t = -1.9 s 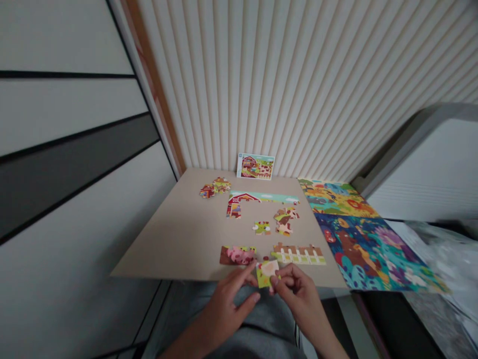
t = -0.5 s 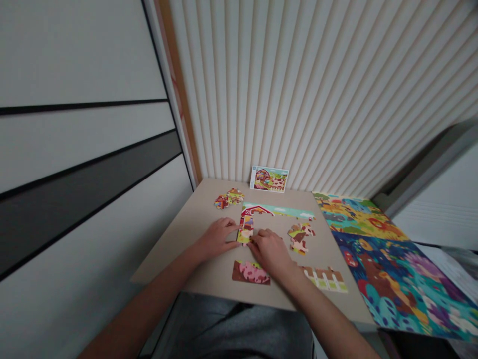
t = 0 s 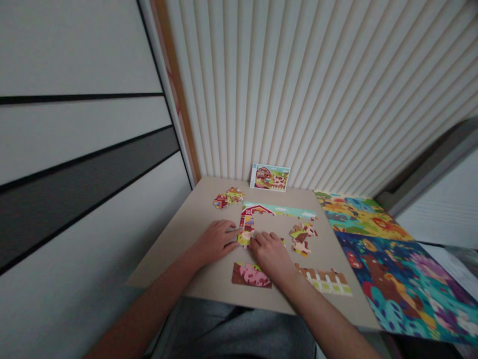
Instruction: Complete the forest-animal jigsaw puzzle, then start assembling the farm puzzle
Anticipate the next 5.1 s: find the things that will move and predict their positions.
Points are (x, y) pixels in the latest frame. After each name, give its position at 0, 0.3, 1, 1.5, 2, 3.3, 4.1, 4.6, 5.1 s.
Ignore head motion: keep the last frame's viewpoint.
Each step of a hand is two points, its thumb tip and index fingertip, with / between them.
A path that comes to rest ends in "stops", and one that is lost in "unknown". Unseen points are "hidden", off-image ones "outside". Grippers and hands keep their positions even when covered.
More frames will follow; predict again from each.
brown and green puzzle piece: (300, 235) (300, 235) (300, 235) (300, 235) (300, 235) (300, 235) (309, 233) (304, 231) (248, 250)
cow-patterned puzzle piece with a yellow patch: (301, 247) (301, 247) (301, 247) (301, 247) (301, 247) (300, 247) hidden hidden (322, 253)
right hand: (255, 247)/(254, 246) (253, 244)/(256, 245) (250, 247)/(246, 241) (252, 246)/(246, 240) (251, 247)/(245, 241) (304, 254)/(300, 241) (318, 246)/(318, 234) (306, 238)/(306, 226) (255, 246)/(248, 237)

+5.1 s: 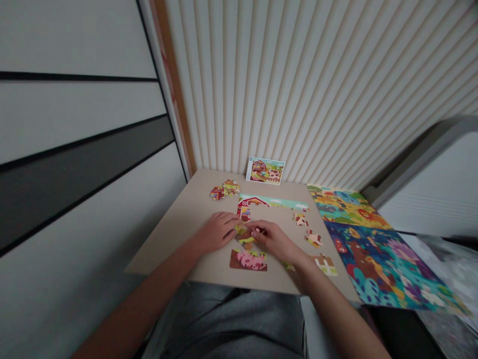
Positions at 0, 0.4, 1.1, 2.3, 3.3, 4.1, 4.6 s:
brown and green puzzle piece: (246, 236) (244, 237) (294, 226) stops
cow-patterned puzzle piece with a yellow patch: (314, 238) (314, 238) hidden (311, 236) (288, 258) (289, 264) (276, 264)
left hand: (236, 232)/(245, 225) (242, 241)/(245, 232) (235, 230)/(241, 228) (236, 230)/(240, 227) (235, 231)/(240, 227) (284, 276)/(291, 267) (271, 275)/(279, 254)
right hand: (251, 234)/(245, 226) (248, 229)/(245, 217) (300, 218)/(291, 214) (315, 242)/(314, 234) (294, 256)/(296, 257) (308, 276)/(298, 262) (310, 263)/(301, 254)

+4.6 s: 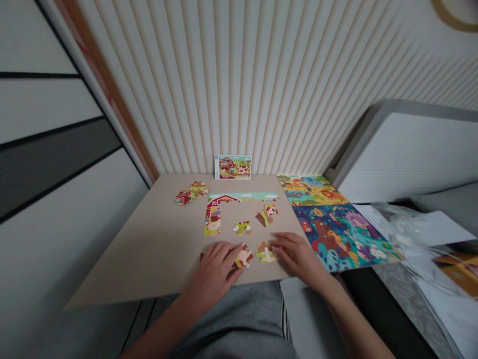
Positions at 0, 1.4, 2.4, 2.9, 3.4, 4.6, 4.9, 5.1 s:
cow-patterned puzzle piece with a yellow patch: (243, 257) (243, 254) (248, 264) (254, 278) (250, 268) (244, 219) stops
green puzzle piece with white tabs: (242, 228) (242, 228) (264, 213) (274, 204) stops
left hand: (242, 269)/(248, 247) (241, 267)/(246, 246) (245, 278)/(250, 261) (246, 292)/(253, 277) (244, 282)/(251, 264) (222, 205)/(226, 199) stops
right hand: (279, 249)/(271, 242) (257, 225)/(252, 214) (272, 217)/(268, 210) (280, 209)/(274, 207) (280, 207)/(274, 205) (272, 203)/(273, 204) (275, 206)/(275, 207) (273, 207)/(272, 203)

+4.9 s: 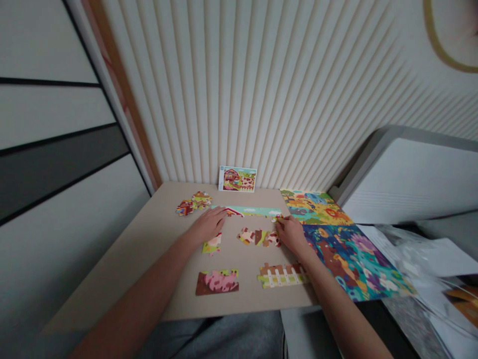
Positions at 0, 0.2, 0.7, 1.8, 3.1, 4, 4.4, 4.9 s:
pink pig puzzle section: (218, 282) (218, 282) (214, 280) (213, 265) (214, 262) (218, 263) stops
white fence puzzle section: (284, 275) (284, 275) (284, 275) (284, 275) (284, 275) (272, 267) (267, 263) (267, 264)
left hand: (224, 219)/(229, 213) (223, 219)/(228, 213) (200, 289)/(207, 266) (201, 275)/(211, 265) (201, 278)/(215, 262) (203, 277)/(219, 265) stops
right hand: (278, 223)/(278, 223) (276, 224)/(275, 220) (224, 288)/(217, 276) (222, 274)/(215, 266) (226, 281)/(217, 264) (272, 275)/(264, 264) (269, 272)/(260, 261) (269, 271)/(260, 261)

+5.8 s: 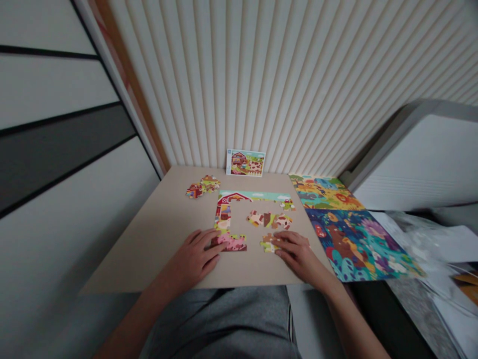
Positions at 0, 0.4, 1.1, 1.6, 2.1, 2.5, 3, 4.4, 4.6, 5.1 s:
brown and green puzzle piece: (270, 220) (270, 220) (270, 217) (256, 239) (253, 241) stops
white fence puzzle section: (281, 244) (300, 246) (300, 246) (300, 246) (300, 246) (300, 246) (300, 246) (291, 245) (290, 244) (284, 245)
left hand: (216, 255)/(229, 245) (217, 255)/(229, 245) (216, 256)/(229, 246) (216, 256)/(229, 246) (216, 256)/(228, 246) (216, 256)/(228, 246) (216, 256)/(228, 247) (213, 253)/(222, 241) (213, 253)/(221, 241) (212, 250)/(218, 240)
right hand: (279, 252)/(271, 241) (280, 236)/(274, 229) (267, 224)/(268, 210) (264, 248)/(249, 224) (261, 250)/(247, 247) (259, 252)/(248, 249) (266, 254)/(254, 244) (276, 256)/(266, 240) (279, 261)/(271, 241) (289, 249)/(283, 240)

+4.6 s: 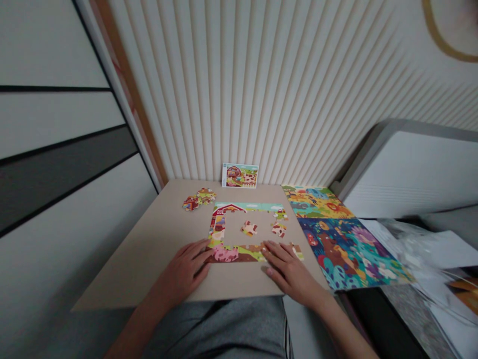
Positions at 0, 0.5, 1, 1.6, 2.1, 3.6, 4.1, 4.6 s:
cow-patterned puzzle piece: (279, 230) (279, 230) (280, 230) (289, 234) (287, 236) (291, 239) (292, 234) (291, 234)
left hand: (208, 265)/(216, 253) (207, 262)/(213, 252) (207, 264)/(212, 251) (207, 266)/(209, 252) (208, 266)/(210, 252) (258, 286)/(266, 266) stops
right hand: (272, 271)/(264, 251) (282, 259)/(276, 250) (284, 235)/(279, 224) (296, 230)/(291, 226) (295, 232)/(289, 224) (294, 236)/(291, 236) (298, 233)/(294, 224) (299, 232)/(294, 224)

